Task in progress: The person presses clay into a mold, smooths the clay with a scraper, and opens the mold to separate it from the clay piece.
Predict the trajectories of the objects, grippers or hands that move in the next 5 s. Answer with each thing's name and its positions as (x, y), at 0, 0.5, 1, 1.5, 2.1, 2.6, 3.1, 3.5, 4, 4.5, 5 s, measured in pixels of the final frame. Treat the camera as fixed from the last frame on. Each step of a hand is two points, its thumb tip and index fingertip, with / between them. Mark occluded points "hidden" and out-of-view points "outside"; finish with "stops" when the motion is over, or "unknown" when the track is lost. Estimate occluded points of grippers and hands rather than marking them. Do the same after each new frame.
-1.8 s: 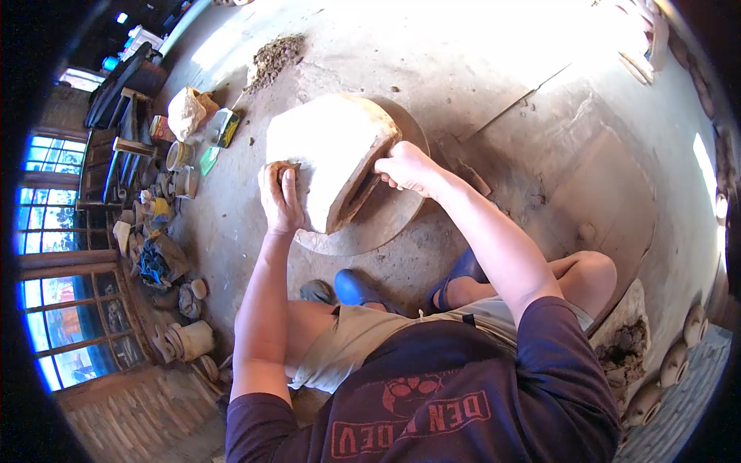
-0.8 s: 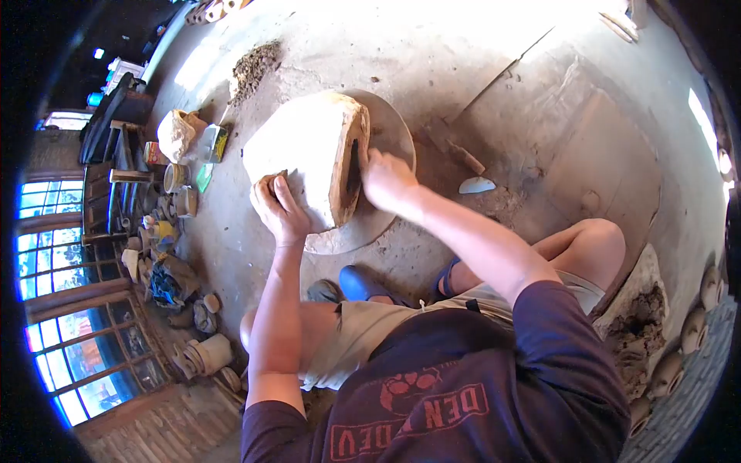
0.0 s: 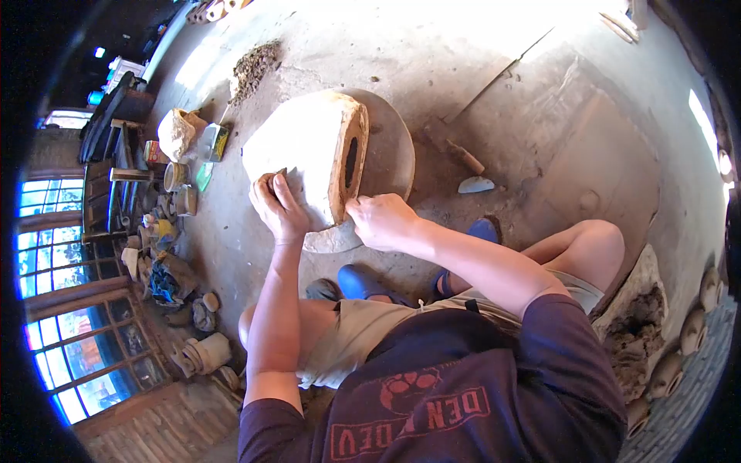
piece of brown clay: hidden hidden hidden hidden hidden hidden hidden hidden (571, 177) (420, 217) (444, 253)
left hand: (278, 176)/(275, 175) (274, 177)/(272, 175) (274, 177)/(272, 176) (276, 178)/(273, 177) (276, 177)/(272, 175) (344, 183)/(299, 143) (325, 191)/(322, 146) (325, 185)/(320, 143) (310, 169)/(279, 154) (398, 169)/(418, 157) (360, 206)/(430, 159)
right hand: (361, 215)/(362, 208) (354, 181)/(346, 175) (373, 211)/(358, 196) (371, 176)/(370, 169) (356, 160)/(353, 174) (419, 189)/(421, 214) (584, 194)/(602, 193) (587, 196)/(598, 190) (563, 185)/(570, 178) (420, 275)/(425, 186) (407, 275)/(424, 238)

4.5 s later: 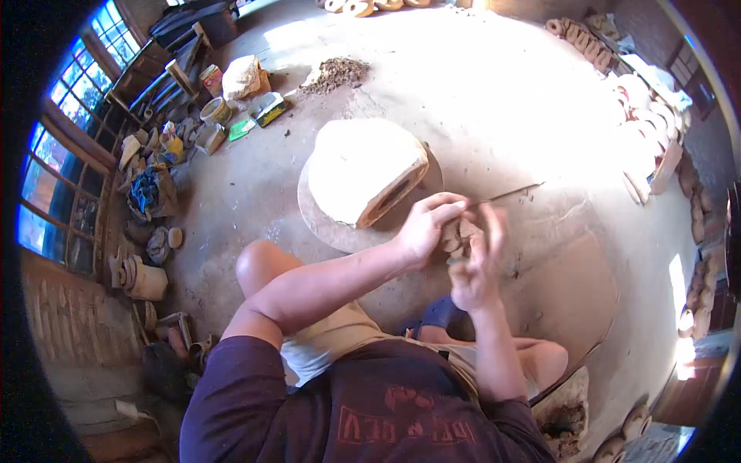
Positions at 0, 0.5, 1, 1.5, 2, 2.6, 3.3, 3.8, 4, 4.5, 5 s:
piece of brown clay: (459, 236) (465, 263) (465, 282) (490, 281) (574, 351) (543, 288) (493, 283) (505, 284) (512, 277) (461, 297) (412, 254)
left hand: (458, 202)/(468, 204) (436, 206)/(470, 211) (477, 278)/(468, 237) (491, 296)/(497, 262) (584, 286)/(565, 255) (565, 266)/(552, 201) (488, 240)/(501, 195) (497, 269)/(518, 211) (486, 278)/(507, 222) (467, 310)/(479, 225) (422, 227)/(393, 169)
right hand: (453, 266)/(472, 218) (447, 260)/(464, 244) (444, 291)/(465, 266) (469, 302)/(477, 293) (599, 350)/(580, 349) (575, 305)/(557, 238) (533, 294)/(519, 230) (548, 255)/(512, 215) (550, 249)/(509, 217) (518, 249)/(473, 209) (463, 243)/(422, 196)

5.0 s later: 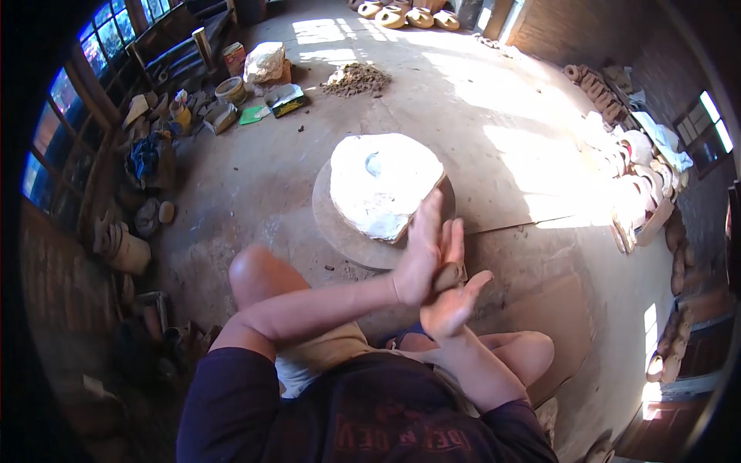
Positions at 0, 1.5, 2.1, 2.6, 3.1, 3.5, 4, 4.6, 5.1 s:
white plaster mold: (383, 185) (377, 177) (382, 185) (392, 187) (396, 186) (398, 186) (395, 188) (400, 186) (401, 185)
piece of brown clay: (447, 278) (389, 174) (365, 174) (364, 174) (360, 178) (365, 181) (352, 175) (359, 179) (365, 179)
left hand: (457, 253)/(439, 195) (339, 176)/(323, 165) (341, 179)/(326, 172) (344, 161)/(338, 154) stops
right hand: (497, 275)/(458, 224) (397, 186)/(390, 162) (366, 175)/(375, 152) (397, 121)/(374, 153) (380, 105)/(357, 139) (355, 103)/(342, 135) (392, 123)/(365, 153) (396, 123)/(372, 155) (372, 103)/(358, 135)

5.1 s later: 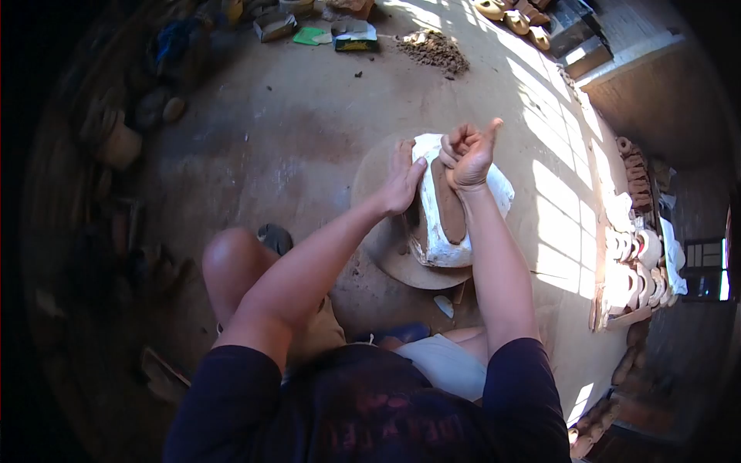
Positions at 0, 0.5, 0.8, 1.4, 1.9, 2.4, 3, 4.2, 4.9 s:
white plaster mold: (457, 201) (458, 202) (456, 200) (451, 198) (451, 199) (440, 184) stops
piece of brown clay: (448, 201) (445, 217) (442, 202) (448, 202) (479, 218) (502, 259) (534, 316) (479, 241) (481, 244)
left hand: (424, 163)/(413, 144) (422, 161)/(415, 144) (423, 161)/(414, 144) (421, 162)/(406, 142) (418, 168)/(402, 148) (473, 205)/(508, 202) (531, 318)/(544, 281) (470, 214)/(464, 186) (474, 231)/(477, 192)
right hand: (498, 120)/(459, 142) (481, 141)/(441, 162) (497, 165)/(455, 183) (439, 167)/(446, 159) (500, 206)/(506, 195) (481, 330)/(516, 300) (549, 320)/(546, 281) (485, 242)/(494, 233) (458, 280)/(466, 266)

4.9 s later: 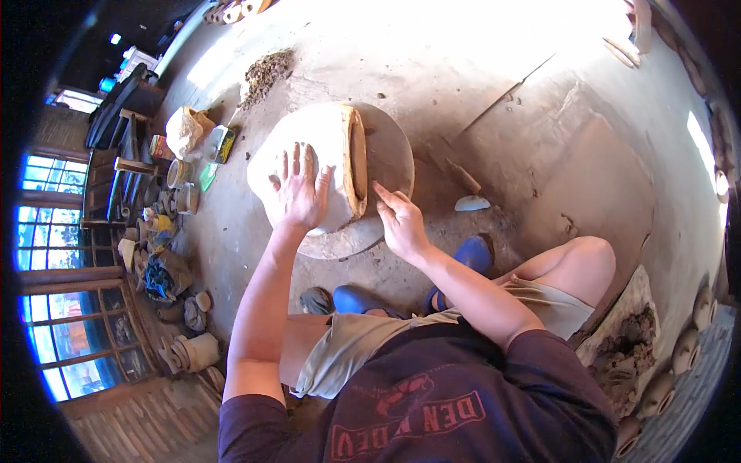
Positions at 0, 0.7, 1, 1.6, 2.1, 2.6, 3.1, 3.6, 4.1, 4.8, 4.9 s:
piece of brown clay: (359, 162) (359, 158) (359, 158) (356, 173) (355, 178) (353, 178) (358, 172) (357, 168) (359, 166) (358, 161) (359, 173)
left hand: (330, 169)/(305, 146) (329, 168)/(302, 146) (326, 172)/(303, 147) (323, 177)/(305, 148) (320, 181)/(308, 146) (319, 180)/(307, 147) (321, 177)/(306, 146) (322, 176)/(306, 147) (326, 172)/(304, 146) stops
right hand: (381, 206)/(376, 188) (370, 188)/(358, 170) (365, 181)/(353, 161) (371, 168)/(360, 147) (381, 158)/(375, 141) (369, 180)/(372, 153) (359, 206)/(377, 158) (359, 216)/(377, 169) (356, 235)/(369, 188) (368, 213)/(377, 205) (367, 235)/(374, 228)

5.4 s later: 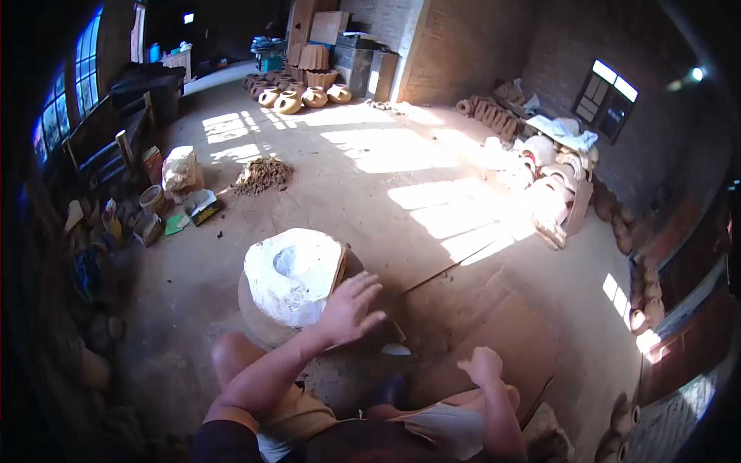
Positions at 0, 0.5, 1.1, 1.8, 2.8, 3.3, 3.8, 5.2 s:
light blue plastic scraper: (396, 350) hidden hidden (389, 348) (521, 370) hidden hidden (477, 320)
left hand: (381, 317)/(378, 286) (422, 357)/(434, 314) (404, 298)/(418, 300) (325, 310)/(316, 265) (345, 276)/(344, 243) (339, 259)/(335, 235) (336, 257)/(332, 233) (294, 278)/(299, 256)
right hand: (462, 361)/(474, 359) (385, 371)/(390, 339) (421, 296)/(411, 285) (396, 353)/(395, 344) (528, 363)/(526, 362) outside outside (482, 320)/(480, 314)

